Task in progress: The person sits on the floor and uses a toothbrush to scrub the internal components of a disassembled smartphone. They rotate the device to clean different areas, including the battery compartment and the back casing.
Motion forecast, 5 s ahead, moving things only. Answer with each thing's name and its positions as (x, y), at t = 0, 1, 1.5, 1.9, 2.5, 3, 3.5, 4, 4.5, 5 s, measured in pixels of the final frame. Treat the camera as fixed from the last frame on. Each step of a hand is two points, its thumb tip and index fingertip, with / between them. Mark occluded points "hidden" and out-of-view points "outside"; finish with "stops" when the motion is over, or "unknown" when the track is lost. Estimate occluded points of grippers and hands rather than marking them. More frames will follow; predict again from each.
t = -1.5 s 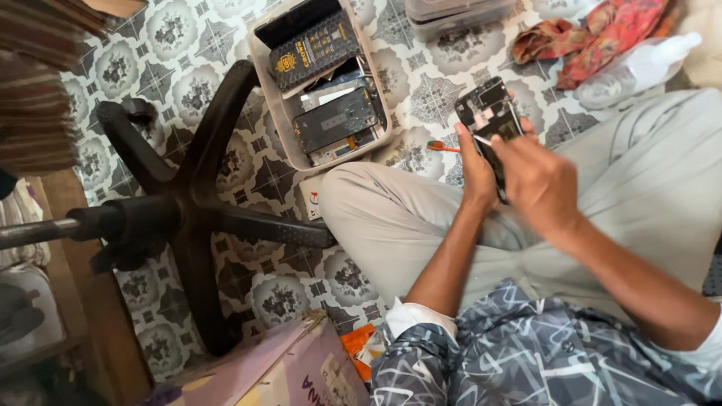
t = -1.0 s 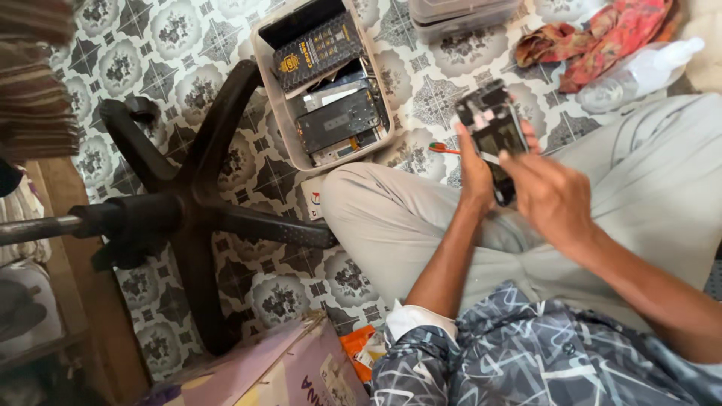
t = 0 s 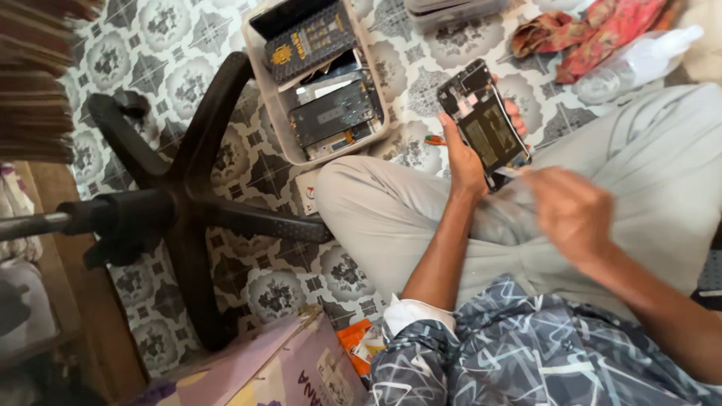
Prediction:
disassembled black smartphone: (484, 124) (487, 126) (491, 117) (492, 126) (466, 115) (424, 120) (431, 118) (437, 113) (438, 117) (427, 125)
orange and black toothbrush: (440, 142) (440, 142) (440, 142) (440, 142) (440, 142) (440, 142) (488, 143) (509, 145) (504, 175) (529, 154)
thin metal tweezers: (522, 175) (539, 149) (493, 136) (504, 127) (501, 183) (536, 112) (557, 94) stops
left hand: (436, 116)/(491, 91) (441, 125)/(488, 94) (457, 125)/(505, 102) (455, 117)/(501, 104) (420, 112)/(472, 78) (372, 125)/(408, 77) (376, 122)/(419, 78) (386, 115)/(429, 75) (383, 123)/(421, 80) (377, 130)/(410, 80)
right hand: (542, 184)/(527, 172) (545, 154)/(535, 146) (515, 142)/(502, 127) (515, 140)/(507, 139) (518, 186)/(501, 172) (523, 118)/(524, 112) (495, 162)/(499, 142) (538, 169)/(530, 155) (539, 189)/(528, 180) (541, 187)/(530, 175)

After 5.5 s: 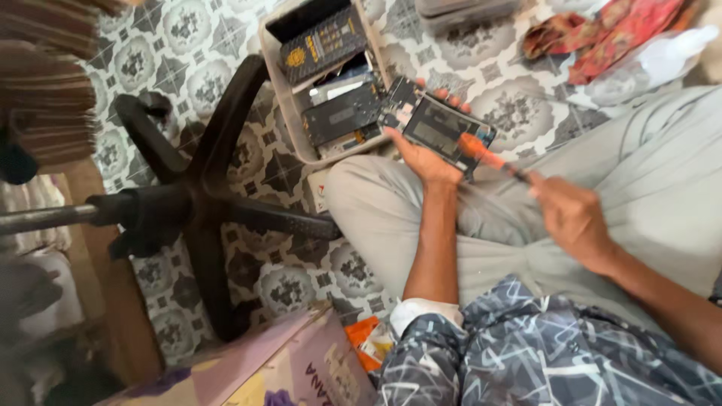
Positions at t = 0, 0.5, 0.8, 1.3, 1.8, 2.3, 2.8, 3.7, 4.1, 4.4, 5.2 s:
disassembled black smartphone: (437, 125) (435, 124) (432, 132) (442, 127) (445, 122) (450, 125) (459, 126) (466, 134) (473, 127) (473, 135) (483, 136)
orange and black toothbrush: (508, 168) (500, 187) (518, 166) (518, 158) (508, 162) (497, 167) (497, 155) (500, 153) (492, 133) (481, 147) (506, 129)
left hand: (381, 134)/(420, 91) (381, 135)/(416, 87) (381, 136)/(416, 89) (387, 132)/(429, 88) (389, 129)/(435, 93) (396, 131)/(442, 89) (405, 126)/(452, 95) (416, 130)/(467, 97) (423, 124)/(481, 100) (428, 127)/(480, 98) (434, 125)/(492, 101)
right hand: (542, 198)/(530, 185) (551, 203)/(532, 182) (549, 197)/(536, 172) (547, 195)/(528, 171) (538, 197)/(521, 174) (515, 191)/(506, 165) (517, 182)/(505, 161) (526, 170)/(513, 157) (514, 168)/(505, 148) (514, 162)/(506, 151) (525, 159)/(517, 141)

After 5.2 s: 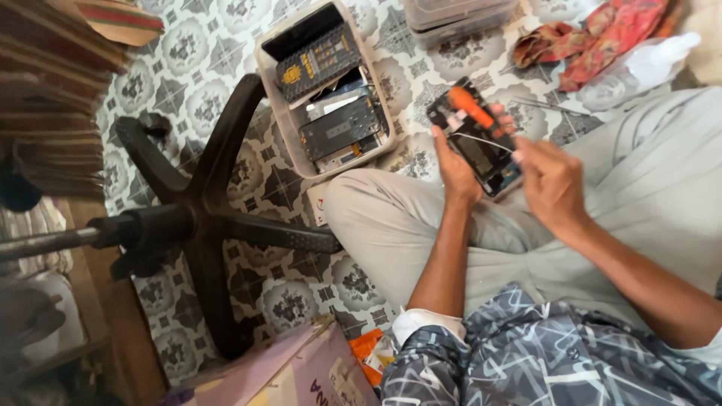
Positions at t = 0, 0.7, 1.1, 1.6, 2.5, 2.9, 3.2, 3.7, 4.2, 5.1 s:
disassembled black smartphone: (478, 138) (472, 139) (479, 137) (484, 134) (476, 139) (480, 133) (472, 139) (471, 143) (470, 143) (462, 138)
orange and black toothbrush: (498, 131) (486, 144) (515, 128) (516, 126) (488, 152) (489, 141) (481, 136) (482, 136) (479, 136) (527, 226)
left hand: (429, 128)/(485, 103) (426, 132)/(483, 105) (428, 131)/(467, 111) (434, 123)/(490, 111) (430, 127)/(492, 108) (430, 125)/(487, 105) (434, 125)/(486, 111) (435, 119)/(479, 121) (437, 120)/(474, 115) (433, 120)/(456, 113)
right hand: (519, 159)/(511, 141) (521, 165)/(512, 158) (532, 150)/(534, 145) (530, 166)/(521, 160) (524, 171)/(515, 165) (510, 174)/(509, 167) (503, 162)/(506, 158) (502, 166)/(504, 160) (502, 163)/(504, 159) (553, 247)/(550, 233)

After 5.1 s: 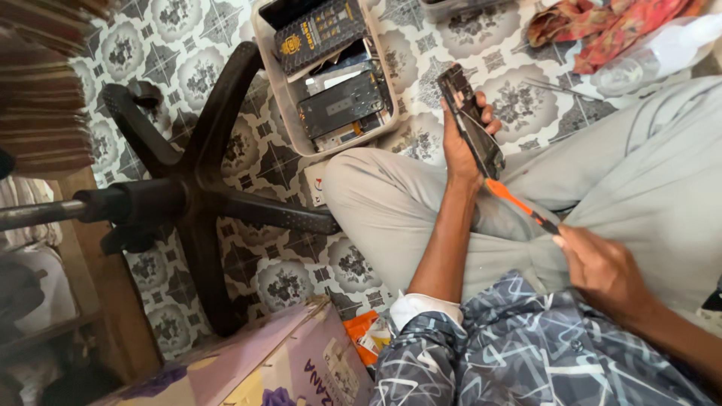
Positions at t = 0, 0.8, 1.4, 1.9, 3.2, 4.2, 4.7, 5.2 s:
disassembled black smartphone: (472, 122) (444, 121) (445, 123) (454, 120) (470, 117) (486, 116) (503, 122) (510, 126)
orange and black toothbrush: (534, 214) (538, 194) (539, 186) (521, 196) (528, 193) (573, 176) (582, 178) (574, 147)
left hand: (442, 101)/(467, 94) (396, 110)/(428, 93) (397, 112)/(435, 95) (406, 110)/(455, 98) (419, 109)/(452, 70) (446, 99)/(504, 91) (465, 106)/(498, 100) (475, 104)/(506, 113)
right hand: (559, 237)/(557, 223) (565, 221)/(565, 213) (560, 209)/(557, 202) (555, 221)/(545, 209) (561, 214)/(559, 205) (593, 207)/(594, 180) (597, 204)/(598, 177) (591, 179)/(595, 155)

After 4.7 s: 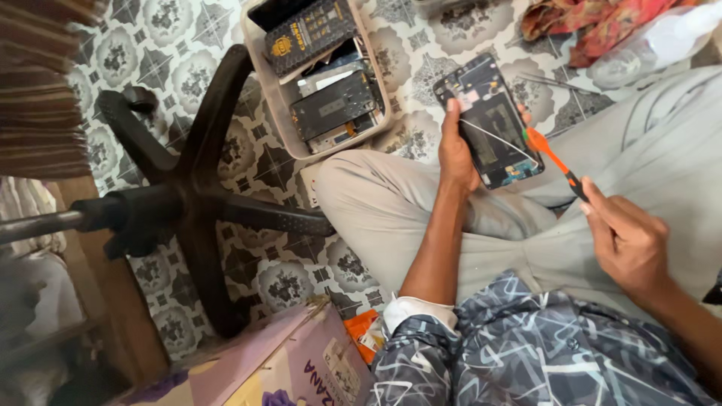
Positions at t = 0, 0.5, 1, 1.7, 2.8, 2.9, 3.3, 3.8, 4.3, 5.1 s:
disassembled black smartphone: (489, 122) (496, 126) (503, 126) (505, 127) (506, 130) (506, 125) (504, 130) (506, 133) (505, 133) (500, 126)
orange and black toothbrush: (569, 175) (559, 145) (556, 128) (535, 128) (554, 125) (536, 129) (538, 122) stops
left hand: (450, 107)/(483, 100) (460, 105)/(492, 112) (471, 107)/(497, 122) (473, 113)/(511, 109) (456, 111)/(502, 102) (457, 112)/(515, 102) (453, 111)/(517, 96) (456, 114)/(513, 98) (455, 115)/(514, 97) (451, 115)/(506, 103)
right hand: (584, 201)/(584, 174) (577, 176)/(580, 152) (573, 163)/(575, 136) (566, 157)/(556, 132) (565, 159)/(563, 128) (554, 163)/(548, 153) (556, 160)/(556, 133) (554, 150)/(553, 128) stops

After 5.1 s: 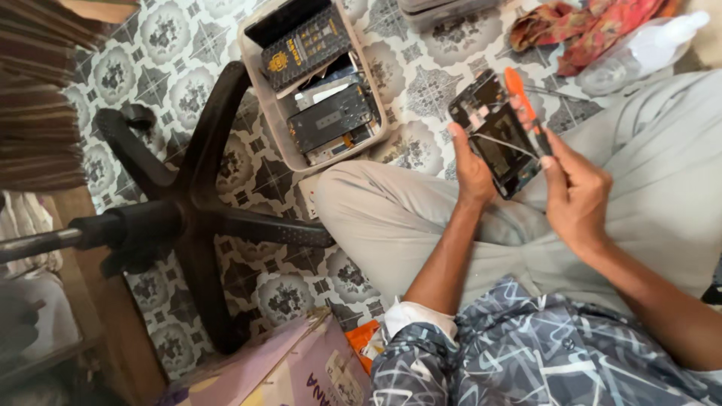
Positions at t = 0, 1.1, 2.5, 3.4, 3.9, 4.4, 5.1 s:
disassembled black smartphone: (496, 134) (493, 134) (498, 137) (502, 130) (492, 137) (482, 134) (468, 134)
orange and black toothbrush: (535, 125) (506, 168) (538, 124) (501, 152) (500, 146) (511, 176) (508, 181)
left hand: (449, 124)/(502, 113) (439, 129)/(504, 113) (451, 128)/(499, 110) (454, 121)/(515, 103) (449, 123)/(503, 102) (439, 117)/(487, 100) (430, 117)/(451, 84)
right hand: (546, 161)/(546, 134) (534, 191)/(520, 164) (545, 155)/(546, 126) (527, 179)/(519, 153) (524, 178)/(518, 148) (531, 207)/(524, 176) (532, 209)/(524, 179)

